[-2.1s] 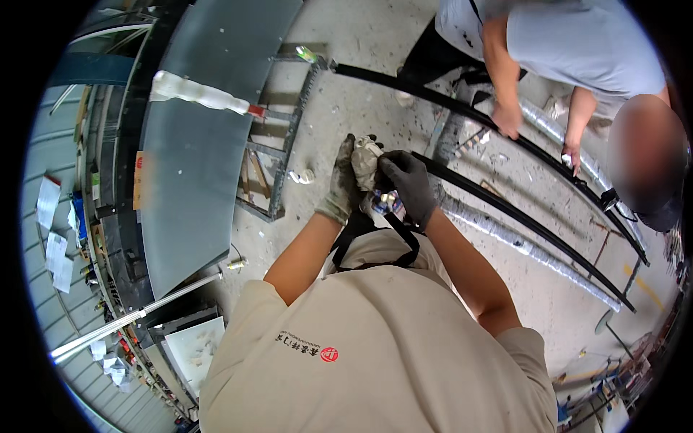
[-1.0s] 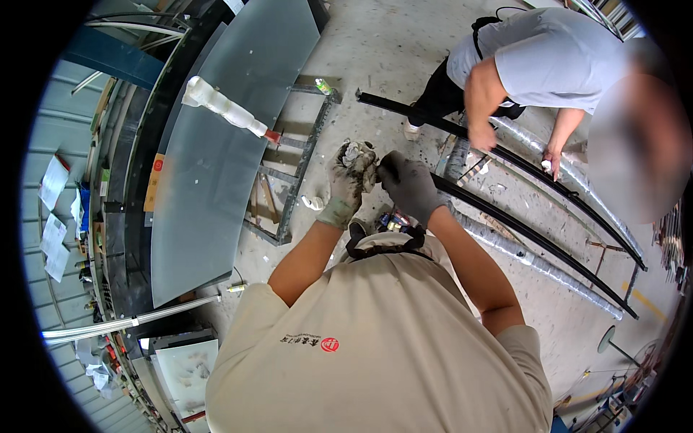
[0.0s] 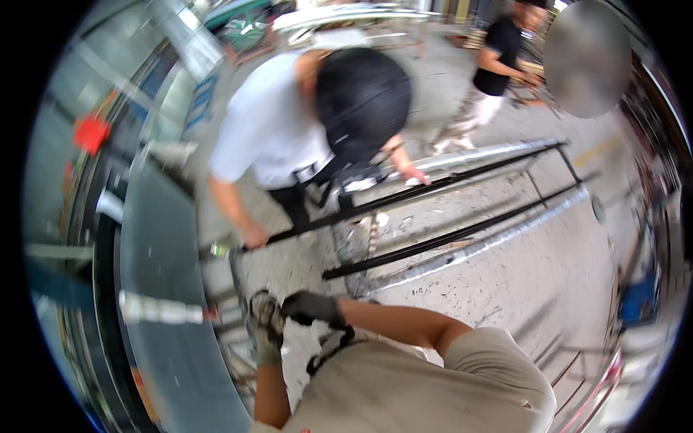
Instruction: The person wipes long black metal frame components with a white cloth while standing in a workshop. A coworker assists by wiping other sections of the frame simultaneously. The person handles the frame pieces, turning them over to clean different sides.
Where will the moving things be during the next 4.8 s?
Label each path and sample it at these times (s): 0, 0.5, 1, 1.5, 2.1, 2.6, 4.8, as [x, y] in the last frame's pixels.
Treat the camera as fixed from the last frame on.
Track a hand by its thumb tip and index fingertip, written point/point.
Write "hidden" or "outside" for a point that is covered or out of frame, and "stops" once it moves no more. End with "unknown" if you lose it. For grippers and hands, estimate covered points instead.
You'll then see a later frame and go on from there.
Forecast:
crumpled white cloth: [265, 310] [290, 298] [302, 316] [312, 332] [348, 369] [372, 307] [348, 271]
left hand: [271, 303]/[267, 295] [292, 293]/[296, 294] [299, 350]/[296, 349] [318, 334]/[321, 327] [349, 365]/[352, 364] [383, 302]/[382, 299] [359, 266]/[358, 268]
right hand: [282, 313]/[291, 318] [380, 323]/[383, 326] outside [429, 391]/[430, 393] [487, 336]/[485, 341] [491, 297]/[492, 298] [468, 219]/[470, 220]

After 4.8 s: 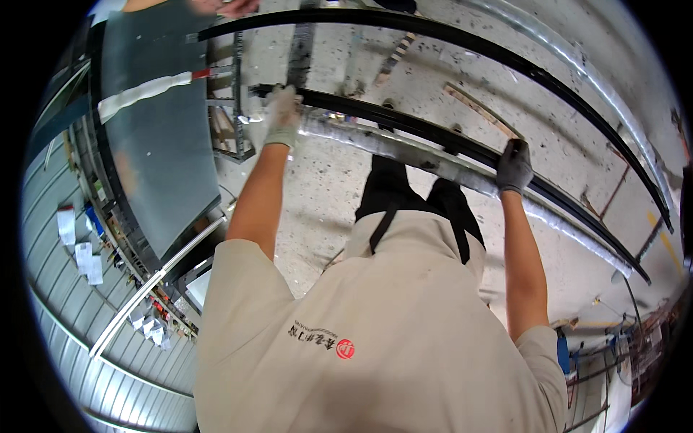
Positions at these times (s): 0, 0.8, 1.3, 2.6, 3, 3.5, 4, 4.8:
crumpled white cloth: [288, 95] [278, 81] [282, 90] [381, 146] [282, 141] [349, 136] [380, 137] [382, 148]
long black metal frame bar: [476, 149] [472, 145] [461, 147] [476, 148] [489, 135] [518, 153] [508, 147] [505, 150]
left hand: [308, 93]/[307, 94] [298, 84]/[294, 81] [297, 85]/[298, 86] [371, 127]/[385, 131] [249, 128]/[290, 103] [344, 116]/[352, 118] [381, 118]/[393, 119] [397, 127]/[397, 134]
right hand: [512, 140]/[516, 142] [514, 141]/[517, 141] [515, 151]/[518, 150] [511, 157]/[513, 156] [508, 152]/[512, 152] [505, 155]/[509, 157] [503, 154]/[508, 156] [478, 195]/[479, 195]

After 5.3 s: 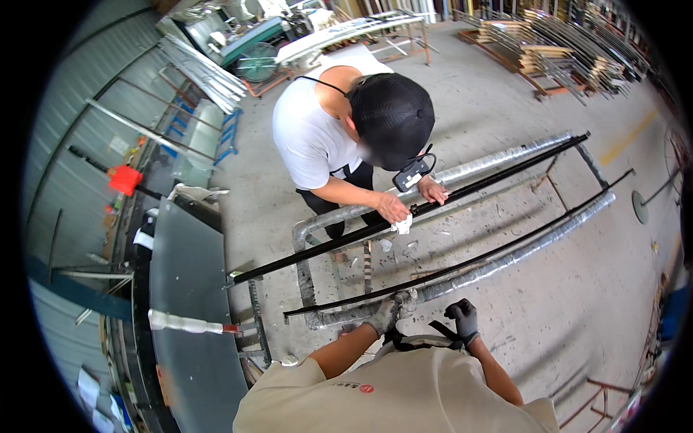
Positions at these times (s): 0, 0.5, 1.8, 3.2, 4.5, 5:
crumpled white cloth: [405, 301] [506, 294] [629, 221] [607, 171] [594, 180] [601, 172]
long black metal frame bar: [466, 263] [466, 263] [547, 221] [542, 235] [551, 227] [556, 215]
left hand: [405, 295]/[408, 295] [508, 286]/[510, 289] [590, 203]/[583, 192] [575, 206]/[572, 206] [581, 199]/[577, 201] [589, 195]/[581, 185]
right hand: [452, 308]/[451, 309] [528, 295]/[518, 303] [631, 218]/[627, 222] [610, 172]/[609, 168] [599, 183]/[595, 178] [603, 176]/[601, 171]

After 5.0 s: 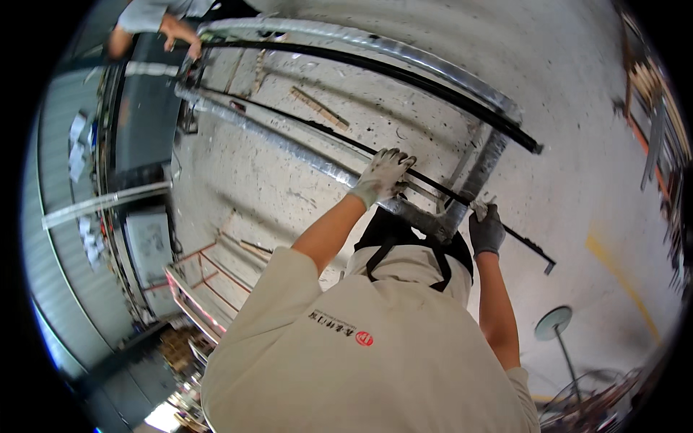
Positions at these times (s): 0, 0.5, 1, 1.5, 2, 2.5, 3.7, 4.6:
crumpled white cloth: [481, 207] [440, 179] [367, 137] [340, 116] [270, 98] [218, 98] hidden hidden
long black metal frame bar: [363, 147] [329, 126] [282, 107] [270, 97] [240, 91] [211, 85] [222, 86] [262, 97]
left hand: [402, 183]/[409, 160] [321, 270]/[319, 270] [286, 243]/[286, 240] [288, 264]/[288, 264] [258, 232]/[260, 232] [207, 183]/[209, 183] [184, 80]/[187, 80] [194, 84]/[198, 79]
right hand: [474, 212]/[485, 208] [433, 184]/[447, 177] [362, 140]/[376, 131] [334, 120]/[348, 111] [268, 103]/[276, 90] [215, 98]/[219, 94] [223, 88]/[231, 91] [214, 127]/[222, 132]

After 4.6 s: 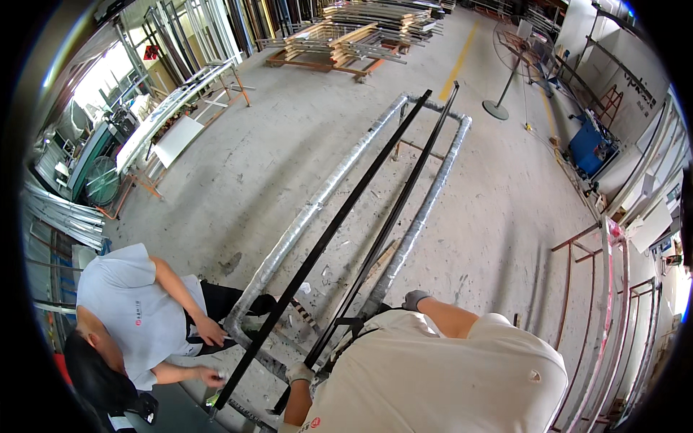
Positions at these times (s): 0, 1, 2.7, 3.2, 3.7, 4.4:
long black metal frame bar: [392, 220] [374, 243] [379, 233] stops
left hand: [312, 371]/[305, 368] [294, 362]/[300, 365] [336, 355]/[330, 355] [332, 368]/[330, 366] [330, 370]/[325, 368] [325, 372]/[323, 370]
right hand: [406, 306]/[410, 304] [397, 300]/[402, 298] [388, 295]/[392, 290] [381, 301]/[384, 297] stops

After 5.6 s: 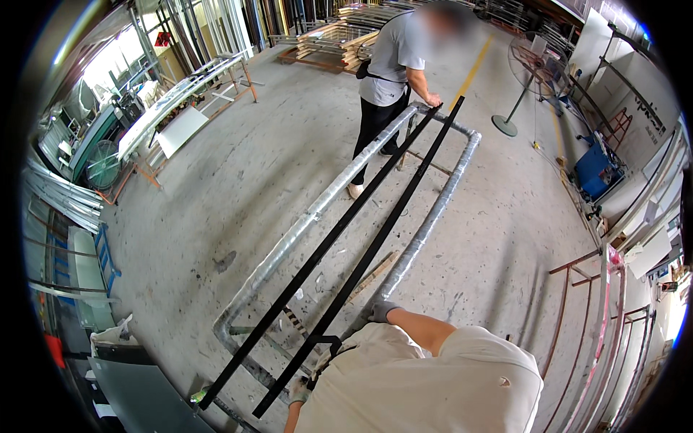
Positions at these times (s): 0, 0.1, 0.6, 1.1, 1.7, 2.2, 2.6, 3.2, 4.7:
left hand: [310, 381]/[308, 380] [312, 381]/[310, 380] [311, 382]/[307, 379] [312, 380]/[308, 377] [311, 380]/[309, 377] [311, 381]/[308, 379] [315, 377]/[312, 376] [367, 330]/[358, 331] [411, 173]/[409, 175]
right hand: [370, 319]/[374, 315] [371, 320]/[376, 315] [371, 321]/[377, 316] [384, 324]/[391, 322] [384, 322]/[390, 320] [381, 323]/[390, 319] [409, 331]/[416, 329] [455, 290]/[456, 294] [474, 134]/[476, 139]

